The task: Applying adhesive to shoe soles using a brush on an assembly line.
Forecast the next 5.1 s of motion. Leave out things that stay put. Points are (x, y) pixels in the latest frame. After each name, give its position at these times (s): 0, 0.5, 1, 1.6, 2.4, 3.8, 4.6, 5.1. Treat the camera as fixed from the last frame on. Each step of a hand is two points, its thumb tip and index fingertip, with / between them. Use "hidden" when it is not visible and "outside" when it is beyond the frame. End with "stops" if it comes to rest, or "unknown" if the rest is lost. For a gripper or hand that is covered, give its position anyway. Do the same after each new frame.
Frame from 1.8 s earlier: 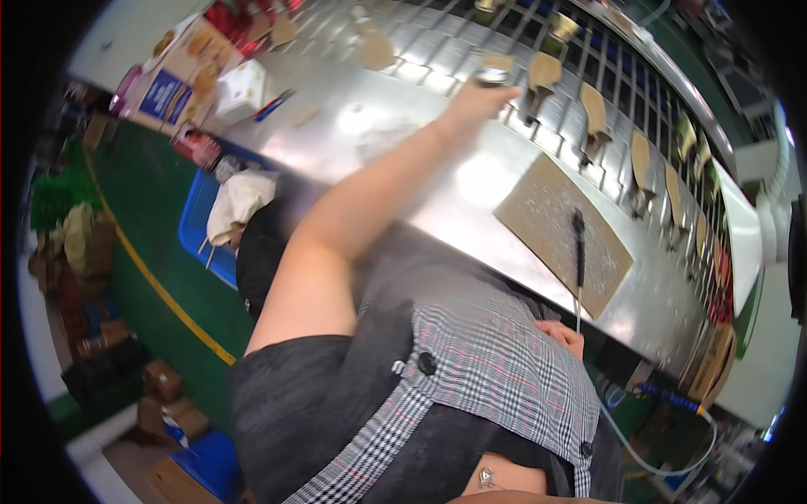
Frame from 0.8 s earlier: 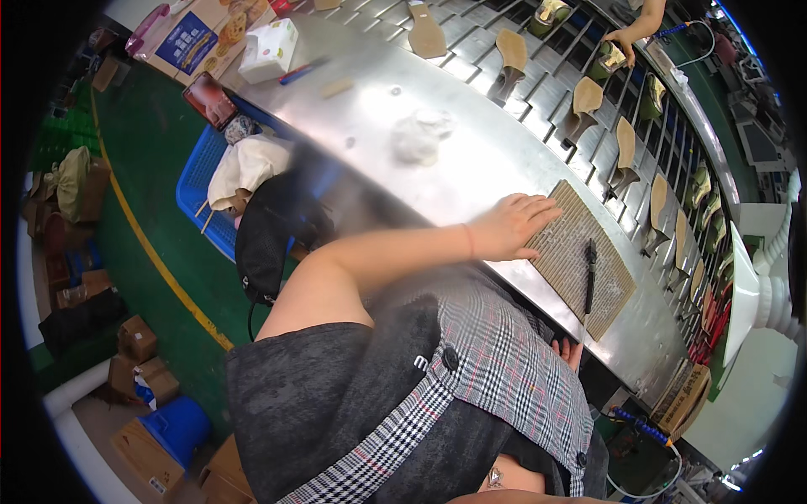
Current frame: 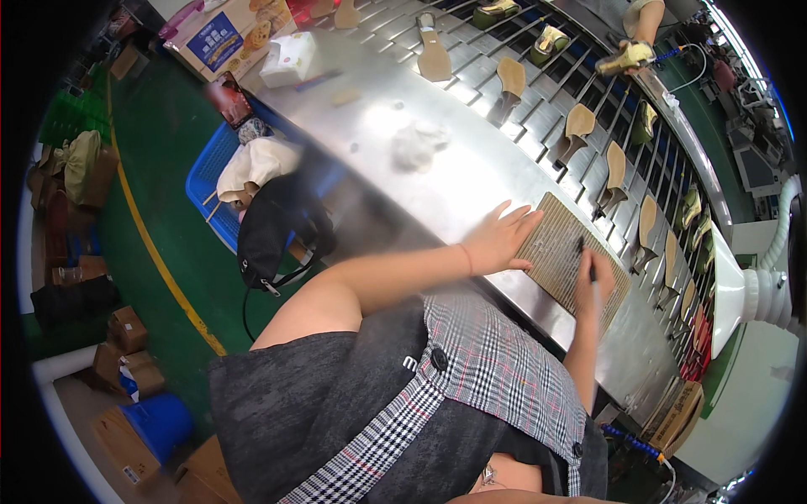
black glue brush with tube: (589, 265) (581, 274) (559, 250) (556, 233) (542, 229) (495, 268) (504, 211) (504, 193)
tan high-heel shoe sole: (432, 54) (432, 54) (432, 54) (430, 43) (484, 54) (533, 138) (488, 102) (487, 120)
left hand: (529, 268)/(540, 212) (534, 218)/(539, 168) (483, 73)/(466, 51) (445, 69)/(419, 55) (481, 50)/(517, 53) (502, 129)/(533, 93) (481, 87)/(495, 56) (465, 76)/(511, 69)
right hand: (592, 255)/(591, 247) (577, 290)/(580, 278) (547, 287)/(549, 275) (546, 285)/(547, 272) (548, 275)/(554, 258) (523, 265)/(549, 245) (522, 265)/(536, 234) (531, 254)/(537, 222)

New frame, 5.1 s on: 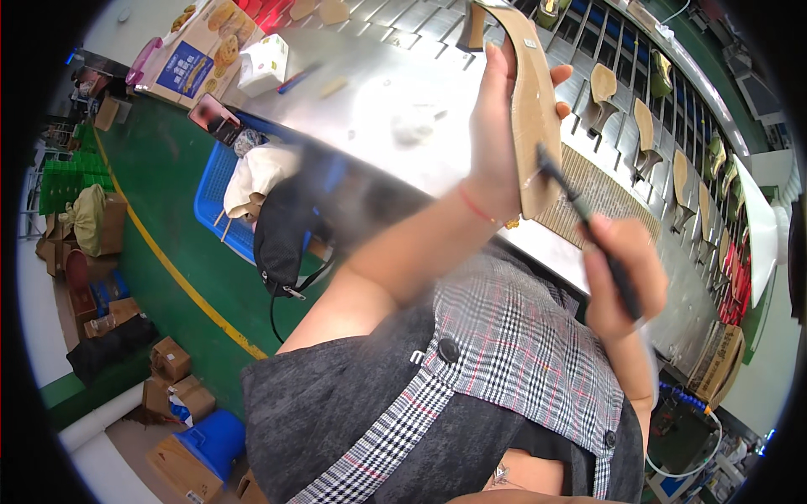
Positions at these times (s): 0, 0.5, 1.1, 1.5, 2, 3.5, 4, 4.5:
black glue brush with tube: (589, 229) (578, 234) (580, 277) (595, 313) (625, 306) (661, 242) (631, 249) (615, 274)
tan high-heel shoe sole: (533, 107) (521, 115) (528, 143) (518, 160) (528, 178) (546, 149) (543, 110) (554, 133)
left hand: (481, 46)/(532, 31) (490, 60)/(551, 55) (513, 74)/(577, 92) (508, 72)/(577, 107) (503, 75)/(593, 128) (506, 218)/(553, 151) (548, 215)/(556, 164) (550, 209)/(549, 155)
right hand: (588, 249)/(595, 217) (569, 281)/(572, 252) (586, 309)/(583, 277) (607, 320)/(600, 307) (629, 330)/(623, 313) (665, 275)/(660, 240) (633, 263)/(631, 229) (622, 289)/(621, 254)

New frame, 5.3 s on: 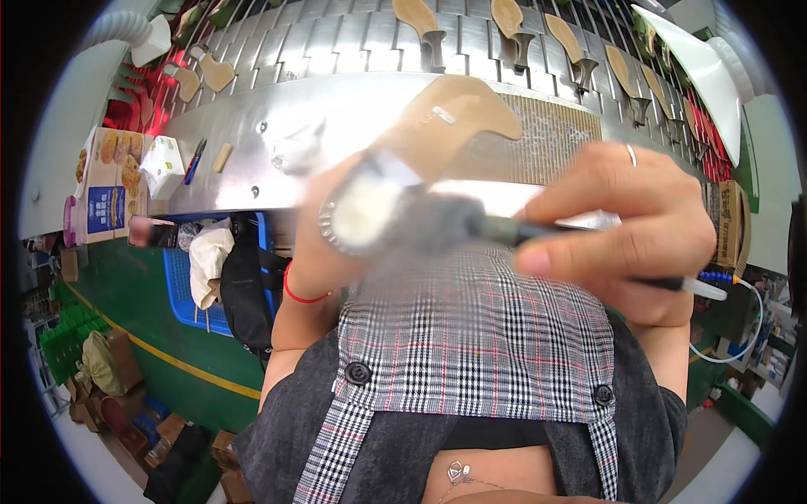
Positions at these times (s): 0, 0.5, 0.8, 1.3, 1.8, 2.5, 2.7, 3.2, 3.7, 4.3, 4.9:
black glue brush with tube: (536, 237) (545, 226) (527, 204) (580, 176) (611, 164) (666, 153) (592, 153) (554, 171) (561, 177) (559, 175) (548, 122)
tan high-heel shoe sole: (422, 139) (423, 135) (411, 135) (447, 132) (449, 123) (403, 90) (361, 22) (371, 7) stops
tan high-heel shoe sole: (214, 72) (214, 72) (214, 72) (214, 72) (214, 72) (214, 72) (214, 72) (214, 72) (159, 74) (166, 83) (249, 72)
left hand: (412, 211)/(396, 172) (393, 210)/(392, 158) (386, 218)/(388, 157) (436, 227)/(426, 152) (444, 218)/(441, 149) (419, 156)/(406, 108) (391, 40)/(384, 32) (311, 54)/(288, 48) (272, 63)/(246, 65) (260, 63)/(243, 68) (245, 44)/outside
right hand: (552, 282)/(527, 264) (544, 269)/(528, 269) (544, 249)/(528, 240) (598, 232)/(601, 195) (619, 229)/(623, 177) (681, 202)/(676, 156) (580, 164)/(577, 143) (535, 191)/(538, 171) (542, 194)/(547, 172) (542, 191)/(546, 171) (559, 134)/(549, 115)

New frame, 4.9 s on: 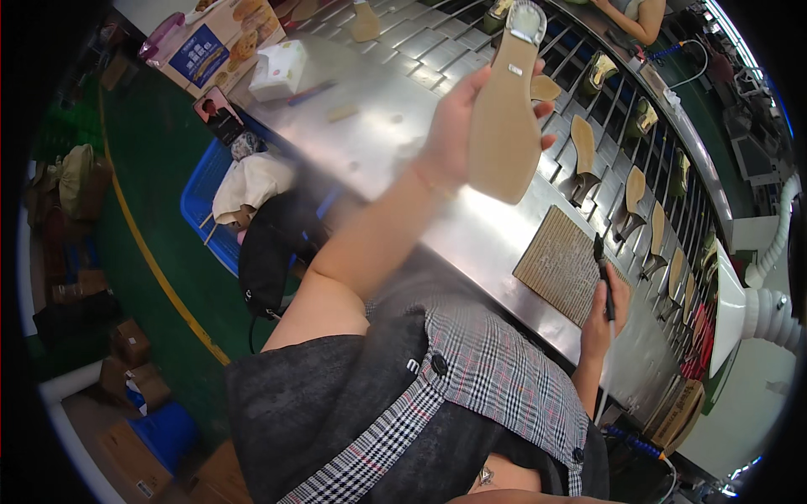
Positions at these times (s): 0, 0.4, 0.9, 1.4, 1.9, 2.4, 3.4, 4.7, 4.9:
black glue brush with tube: (604, 275) (614, 283) (564, 331) (556, 314) (555, 306) (573, 303) (573, 367) (628, 333) (645, 328)
tan high-heel shoe sole: (507, 116) (583, 237) (591, 237) (546, 205) (534, 199) (535, 215) (550, 246) (571, 284) (569, 283)
left hand: (487, 68)/(537, 67) (548, 197)/(569, 166) (556, 213)/(554, 129) (499, 145)/(542, 97) (497, 123)/(557, 116) (518, 134)/(578, 155) (533, 153)/(606, 205) (510, 167)/(567, 223) (494, 164)/(570, 224)
right hand: (606, 287)/(607, 271) (620, 296)/(624, 269) (557, 345)/(587, 323) (544, 346)/(563, 317) (547, 350)/(558, 324) (564, 353)/(564, 339) (587, 376)/(581, 354) (629, 375)/(625, 349) (633, 375)/(632, 349)

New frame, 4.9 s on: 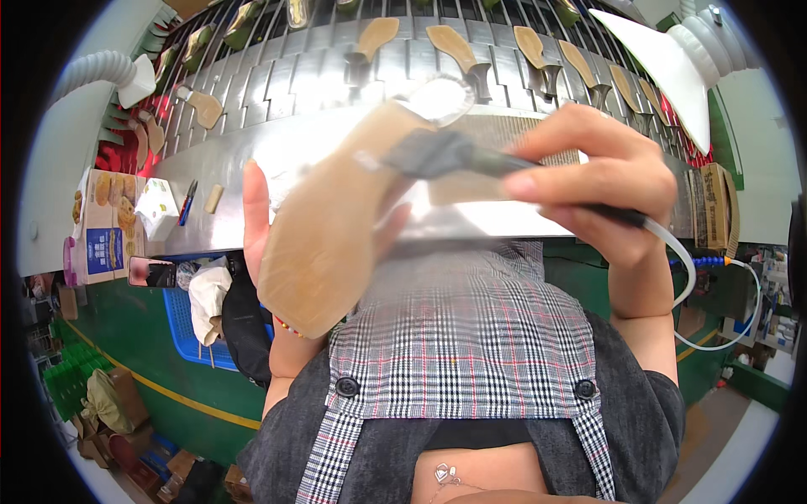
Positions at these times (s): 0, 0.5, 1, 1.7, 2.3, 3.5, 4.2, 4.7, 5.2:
black glue brush with tube: (511, 168) (538, 160) (509, 182) (453, 267) (451, 233) (493, 214) (462, 243) (472, 219) (495, 211)
tan high-heel shoe sole: (347, 208) (342, 217) (332, 182) (378, 137) (385, 168) (371, 177) (383, 174) (377, 175) (367, 183)
left hand: (248, 171)/(363, 140) (240, 183)/(355, 146) (293, 201)/(346, 172) (405, 204)/(373, 164) (383, 217)/(351, 173) (350, 237)/(329, 197) (366, 240)/(330, 183) (355, 238)/(333, 184) (335, 240)/(310, 191)
right hand: (551, 236)/(514, 206) (574, 205)/(546, 176) (542, 198)/(509, 169) (478, 286)/(444, 270) (485, 265)/(452, 261) (511, 270)/(492, 257) (497, 278)/(461, 260) (511, 268)/(477, 246) (527, 254)/(504, 233)

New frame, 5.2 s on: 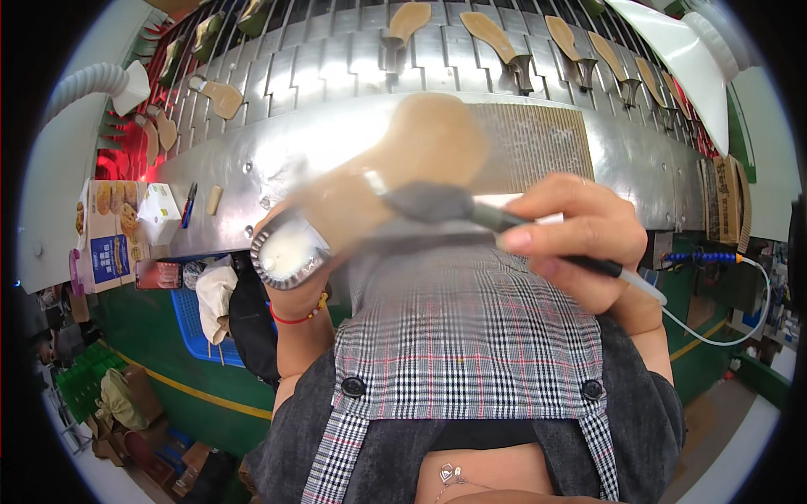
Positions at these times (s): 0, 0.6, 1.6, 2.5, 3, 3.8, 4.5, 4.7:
black glue brush with tube: (504, 224) (535, 158) (565, 174) (566, 179) (574, 181) (593, 172) stops
tan high-heel shoe sole: (368, 183) (364, 154) (310, 44) stops
tan high-heel shoe sole: (221, 97) (221, 97) (221, 97) (211, 89) (216, 86) (197, 95) (201, 107) (202, 107)
left hand: (336, 245)/(308, 196) (358, 212)/(324, 172) (335, 63)/(314, 66) (254, 88)/(233, 98) (256, 81)/(245, 80) (241, 65)/(232, 55) (228, 76)/(236, 60) (224, 79)/(236, 65)
right hand: (538, 269)/(513, 253) (595, 122)/(543, 137) (588, 173)/(569, 170) (594, 182)/(576, 174) (599, 186)/(581, 177) (614, 179)/(597, 171) (609, 179)/(591, 171) (608, 179)/(589, 171)

